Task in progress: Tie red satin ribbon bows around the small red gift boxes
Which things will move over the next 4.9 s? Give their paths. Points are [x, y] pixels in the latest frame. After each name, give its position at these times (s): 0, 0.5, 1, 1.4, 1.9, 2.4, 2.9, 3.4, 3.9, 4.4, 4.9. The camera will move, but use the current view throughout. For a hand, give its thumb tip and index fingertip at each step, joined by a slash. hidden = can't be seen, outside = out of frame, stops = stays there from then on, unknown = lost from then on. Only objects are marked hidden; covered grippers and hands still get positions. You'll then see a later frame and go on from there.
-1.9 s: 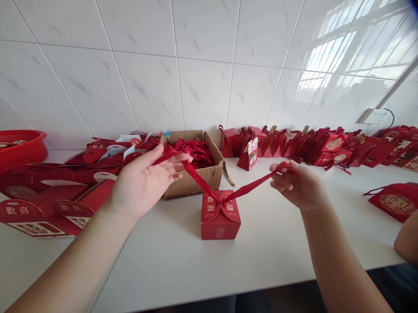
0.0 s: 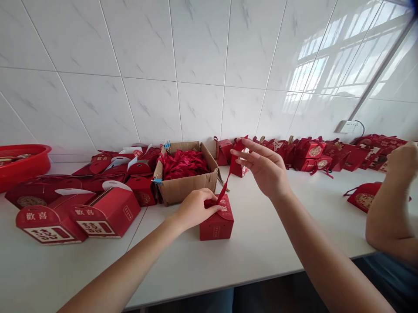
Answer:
red satin ribbon: [222, 193] [224, 194] [228, 197] [225, 201] [221, 205] [221, 205] [229, 204] [229, 197] [231, 196] [231, 198] [226, 197]
left hand: [221, 206]/[219, 206] [221, 209]/[218, 207] [219, 207]/[216, 210] [207, 200]/[206, 202] [198, 211]/[192, 219] [196, 205]/[198, 195] [226, 209]/[226, 204] [225, 210]/[224, 206] [231, 199]/[227, 197] [224, 191]/[222, 193] [216, 190]/[217, 193]
right hand: [251, 155]/[245, 141] [261, 153]/[259, 152] [271, 165]/[269, 165] [272, 181]/[270, 181] [273, 193]/[271, 192] [264, 195]/[264, 190] [234, 204]/[234, 203] [241, 191]/[242, 195] [244, 192]/[239, 194] [235, 189]/[238, 202] [231, 198]/[232, 201]

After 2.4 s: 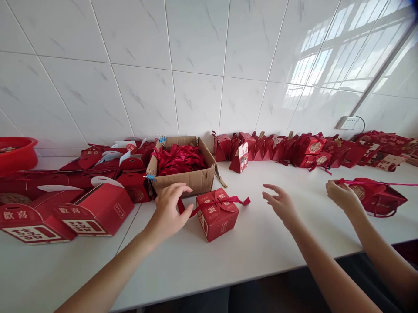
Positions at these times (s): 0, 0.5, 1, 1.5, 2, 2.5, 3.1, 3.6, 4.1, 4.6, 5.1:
red satin ribbon: [217, 203] [226, 202] [226, 194] [228, 194] [227, 196] [223, 195] [217, 200] stops
left hand: [191, 203]/[193, 193] [222, 208]/[223, 202] [221, 209]/[221, 204] [228, 197]/[224, 194] [220, 189]/[219, 191] [212, 187]/[214, 190] [203, 196]/[198, 194] [205, 198]/[192, 206] [200, 205]/[193, 204] [194, 203]/[196, 206] [207, 196]/[213, 198]
right hand: [262, 192]/[262, 187] [231, 202]/[231, 200] [239, 189]/[239, 193] [242, 189]/[237, 192] [232, 187]/[235, 200] [228, 197]/[229, 199] [219, 202]/[216, 205] [217, 202]/[217, 207] [216, 200]/[214, 205] [217, 200]/[215, 203] [217, 198]/[216, 202]

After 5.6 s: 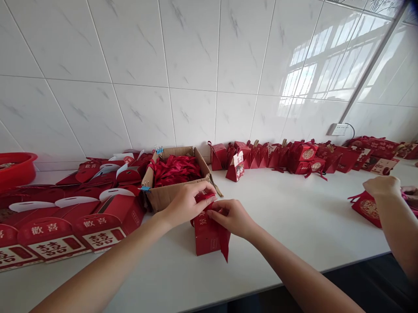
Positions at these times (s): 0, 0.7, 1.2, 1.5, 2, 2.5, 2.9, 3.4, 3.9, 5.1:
small red gift box: [211, 231] [211, 230] [211, 230] [210, 232] [209, 232] [208, 233] [208, 232] [206, 234] [204, 239] [207, 236]
red satin ribbon: [210, 210] [211, 209] [210, 210] [210, 210] [210, 211] [209, 214] [209, 212] [208, 214] [212, 218] [212, 219]
left hand: [214, 198]/[216, 197] [211, 184]/[210, 188] [209, 211]/[203, 214] [209, 210]/[205, 211] [209, 212]/[204, 214] [202, 212]/[204, 216] [206, 207]/[206, 207] [207, 216]/[208, 216] [207, 217]/[211, 218] [204, 219]/[211, 218]
right hand: [210, 214]/[209, 219] [211, 211]/[211, 220] [211, 209]/[209, 216] [213, 209]/[212, 206] [213, 216]/[205, 212] [212, 212]/[211, 217] [208, 210]/[208, 221] [208, 210]/[207, 221] [217, 216]/[216, 220] [219, 214]/[212, 210]

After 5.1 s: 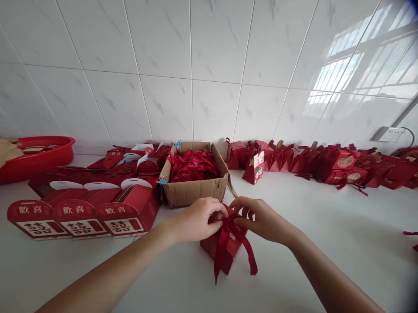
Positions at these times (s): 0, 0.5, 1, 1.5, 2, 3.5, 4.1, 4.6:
small red gift box: [223, 243] [223, 235] [224, 232] [225, 234] [224, 234] [226, 234] stops
left hand: [221, 223]/[228, 223] [220, 220]/[227, 219] [223, 211]/[227, 220] [218, 226]/[217, 226] [221, 214]/[219, 217] [230, 211]/[215, 214] [231, 222]/[211, 219] [229, 221]/[211, 220]
right hand: [237, 220]/[230, 214] [245, 220]/[223, 234] [248, 218]/[224, 236] [246, 221]/[221, 237] [246, 220]/[221, 237] [240, 219]/[232, 213] [243, 218]/[236, 213] [237, 212]/[240, 219]

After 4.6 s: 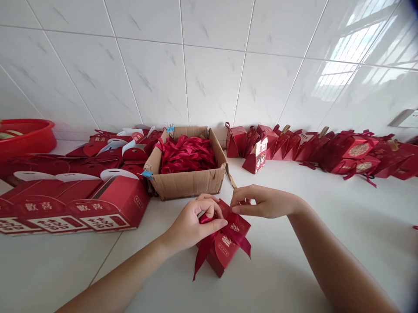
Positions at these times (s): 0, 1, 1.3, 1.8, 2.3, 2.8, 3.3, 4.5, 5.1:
left hand: [225, 221]/[202, 221] [225, 222]/[202, 220] [225, 222]/[202, 219] [225, 222]/[204, 220] [223, 219]/[202, 217] [223, 217]/[200, 217] [225, 219]/[201, 222] [226, 223]/[196, 220] [216, 205]/[209, 224]
right hand: [234, 211]/[237, 218] [237, 228]/[239, 220] [237, 235]/[236, 226] [232, 233]/[235, 229] [231, 233]/[237, 225] [229, 222]/[239, 223] [235, 223]/[244, 222] [239, 222]/[247, 219] [228, 218]/[226, 217]

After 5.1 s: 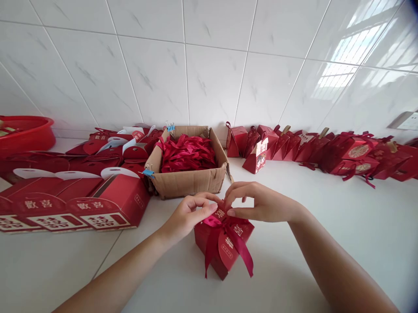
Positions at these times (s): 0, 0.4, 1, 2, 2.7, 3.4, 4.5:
small red gift box: [223, 240] [222, 241] [221, 241] [226, 236] [312, 173] stops
red satin ribbon: [224, 225] [221, 229] [220, 232] [220, 237] [320, 167] stops
small red gift box: [113, 201] [113, 201] [113, 201] [113, 201] [113, 201] [111, 204] [205, 234]
left hand: [218, 204]/[210, 223] [217, 205]/[205, 220] [218, 210]/[206, 218] [203, 198]/[209, 205] [224, 219]/[222, 217] [122, 214]/[63, 195] [200, 274]/[198, 217]
right hand: [230, 217]/[227, 216] [218, 227]/[220, 228] [223, 232]/[231, 236] [227, 284]/[247, 226] [282, 234]/[306, 228] [285, 239]/[303, 232] [235, 260]/[230, 224]

